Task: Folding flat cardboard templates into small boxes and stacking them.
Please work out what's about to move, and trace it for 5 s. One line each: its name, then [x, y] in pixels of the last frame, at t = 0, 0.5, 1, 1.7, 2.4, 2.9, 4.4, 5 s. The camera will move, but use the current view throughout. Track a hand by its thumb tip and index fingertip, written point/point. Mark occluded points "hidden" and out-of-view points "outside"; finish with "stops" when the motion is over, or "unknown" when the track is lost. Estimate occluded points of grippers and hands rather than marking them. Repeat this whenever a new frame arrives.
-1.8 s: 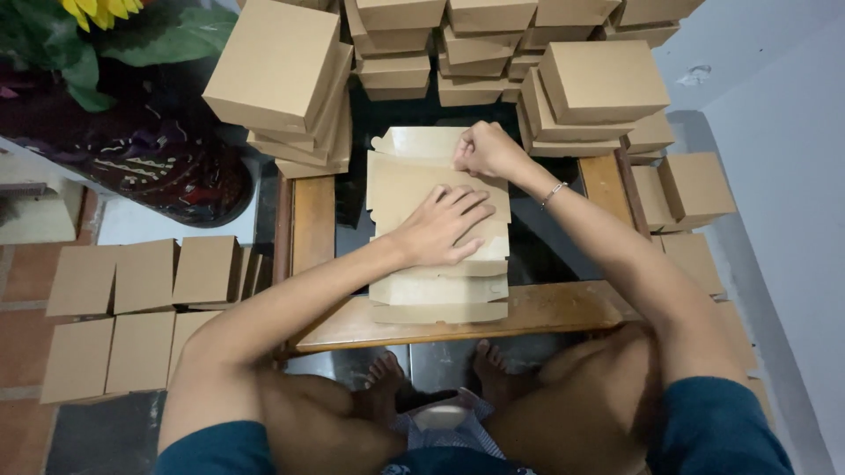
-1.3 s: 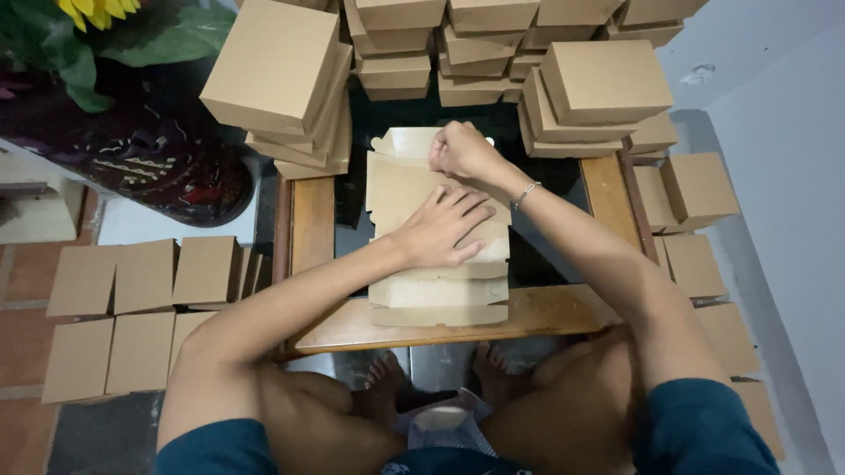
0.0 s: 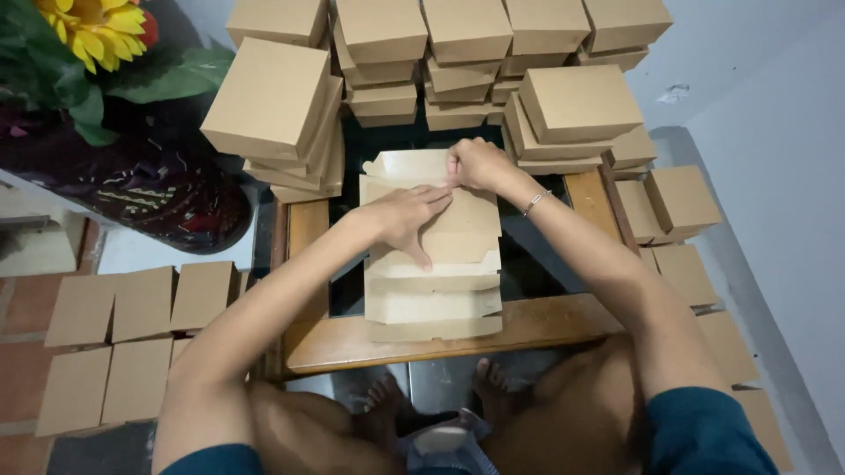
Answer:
left hand: [428, 274]/[450, 198] [427, 262]/[446, 189] [423, 201]/[439, 188] [429, 188]/[436, 196] [420, 179]/[426, 192] [429, 197]/[434, 194] [427, 252]/[443, 213] [447, 269]/[446, 213]
right hand: [450, 184]/[450, 179] [455, 184]/[449, 179] [454, 172]/[453, 176] [429, 267]/[417, 221] [425, 269]/[415, 225] [419, 247]/[415, 211] [418, 296]/[410, 295] [463, 187]/[460, 184]

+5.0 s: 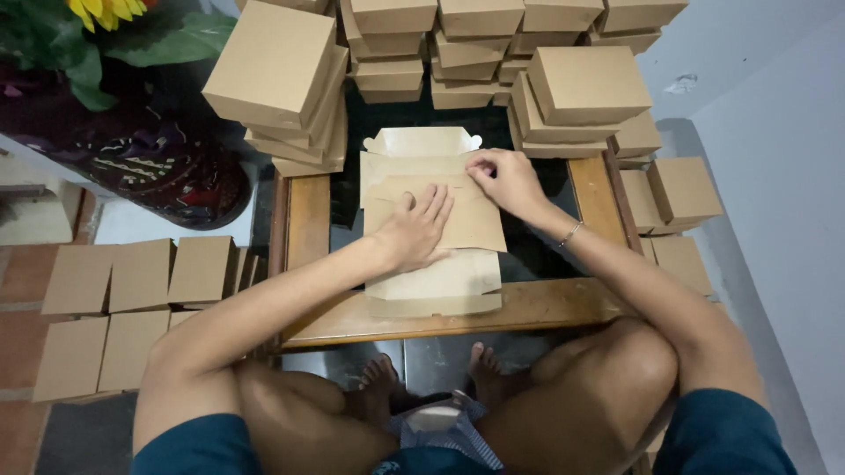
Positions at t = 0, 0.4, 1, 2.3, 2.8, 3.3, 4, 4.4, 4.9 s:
left hand: [450, 256]/[451, 198] [480, 266]/[471, 196] [479, 272]/[488, 206] [474, 272]/[485, 207] [474, 280]/[488, 209] [474, 281]/[484, 214] [470, 262]/[458, 198] [456, 255]/[426, 197] [451, 191]/[450, 181]
right hand: [469, 172]/[467, 169] [470, 179]/[468, 173] [469, 173]/[467, 174] [424, 174]/[423, 171] [406, 176]/[408, 170] [394, 175]/[394, 170] [428, 180]/[435, 170] [459, 178]/[469, 171] [464, 184]/[486, 176]

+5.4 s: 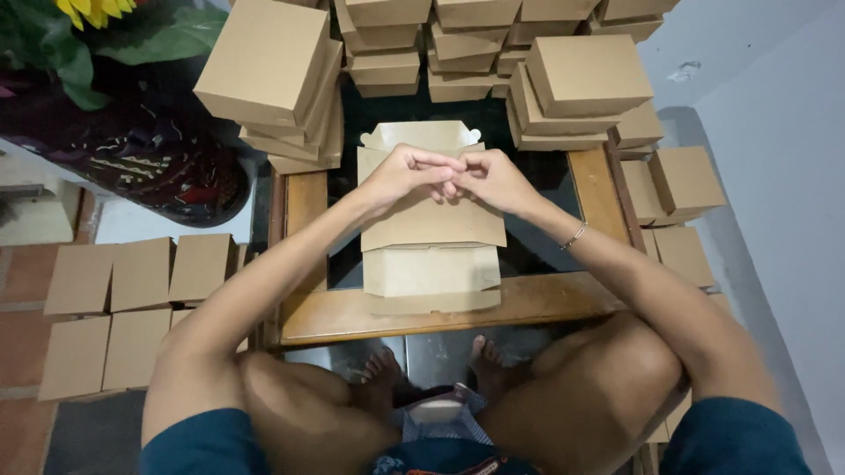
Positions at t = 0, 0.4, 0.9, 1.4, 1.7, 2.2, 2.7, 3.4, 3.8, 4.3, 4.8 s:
flat brown cardboard box template: [433, 208] [433, 208] [433, 208] [433, 208] [433, 208] [433, 208] [433, 209] [426, 196] [438, 159] [437, 172] [454, 205]
left hand: [454, 176]/[465, 164] [452, 176]/[467, 167] [455, 184]/[464, 181] [455, 182]/[469, 179] [455, 185]/[468, 183] [458, 190]/[467, 190] [449, 252]/[463, 144] [427, 201]/[443, 143] [418, 137]/[416, 144] [343, 88]/[386, 137] [429, 165]/[437, 152]
right hand: [448, 177]/[450, 185] [441, 177]/[451, 186] [440, 187]/[456, 193] [444, 185]/[457, 194] [443, 189]/[460, 195] [440, 195]/[455, 197] [484, 131]/[479, 147] [497, 119]/[494, 124] [494, 122]/[498, 112] [478, 146]/[477, 135] [460, 181]/[465, 150]

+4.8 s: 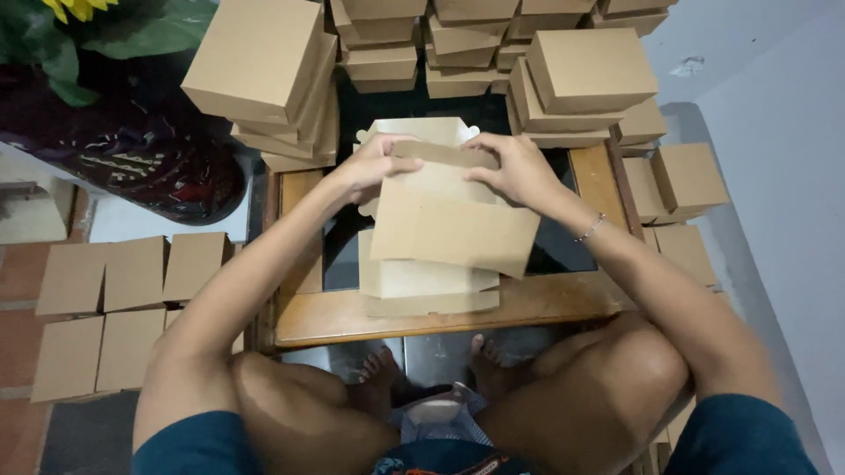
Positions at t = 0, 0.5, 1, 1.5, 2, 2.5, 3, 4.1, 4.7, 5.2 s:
flat brown cardboard box template: [452, 205] [437, 209] [432, 208] [432, 206] [436, 218] [416, 224] [418, 227] [431, 230] stops
left hand: [426, 164]/[435, 150] [399, 170]/[408, 166] [385, 171]/[393, 168] [400, 193]/[408, 157] [432, 230]/[451, 188] [449, 284]/[455, 292] [405, 173]/[416, 162] [469, 230]/[472, 188] [474, 236]/[479, 193] [480, 245]/[476, 203]
right hand: [458, 180]/[463, 148] [474, 167]/[463, 151] [479, 165]/[461, 161] [480, 165]/[464, 161] [476, 167]/[461, 162] [480, 159]/[461, 148] [469, 165]/[465, 164] [455, 167]/[461, 160] [431, 169]/[451, 144] [387, 165]/[404, 142]

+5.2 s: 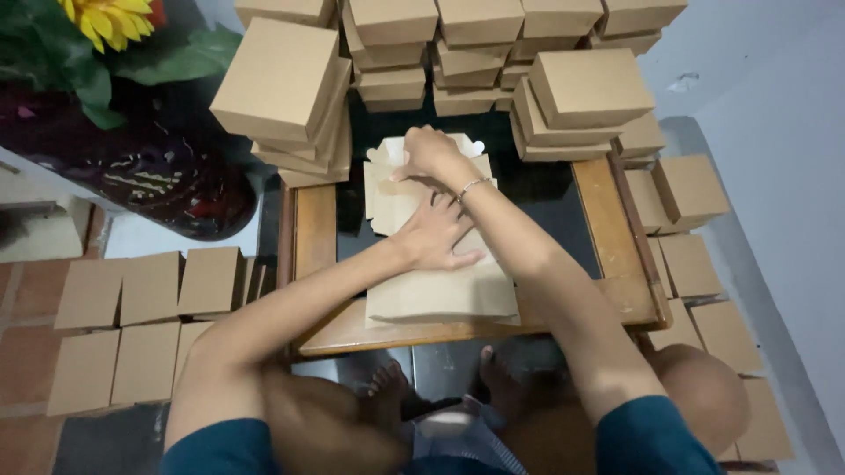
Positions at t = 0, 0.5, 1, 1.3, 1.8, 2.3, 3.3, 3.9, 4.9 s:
flat brown cardboard box template: [438, 243] [440, 243] [437, 241] [435, 241] [421, 235] [430, 234] [483, 213] [473, 218] [481, 219]
left hand: [485, 258]/[480, 217] [483, 241]/[482, 213] [460, 221]/[458, 195] [443, 215]/[447, 197] [410, 185]/[416, 162] [418, 160]/[415, 154] [396, 242]/[386, 242] [398, 292]/[396, 258] [402, 258]/[404, 252]
right hand: [393, 182]/[409, 159] [412, 176]/[427, 170] [447, 181]/[470, 174] [477, 197]/[498, 193] [474, 231]/[486, 220] [506, 252]/[517, 265] [545, 149]/[541, 132] [459, 265]/[449, 252] [429, 291]/[420, 269]

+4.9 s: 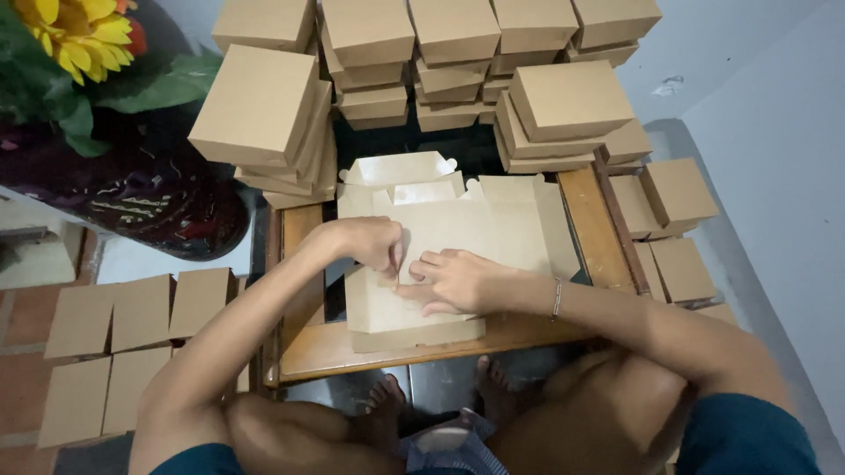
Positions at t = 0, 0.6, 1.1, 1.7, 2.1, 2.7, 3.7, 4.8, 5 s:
flat brown cardboard box template: [470, 240] [468, 238] [469, 240] [468, 240] [468, 241] [468, 241] [453, 241] [464, 249] [468, 246]
left hand: [392, 282]/[395, 276] [388, 273]/[392, 263] [390, 270]/[391, 263] [408, 213]/[411, 181] [406, 215]/[414, 186] [409, 212]/[417, 186] [390, 207]/[419, 193] [431, 202]/[444, 194] [427, 197]/[448, 185]
right hand: [421, 316]/[411, 292] [413, 312]/[407, 290] [415, 304]/[417, 297] [403, 310]/[383, 286] [415, 302]/[406, 293] [434, 306]/[421, 293] [434, 313]/[421, 289] [435, 325]/[426, 291] [430, 333]/[417, 293]

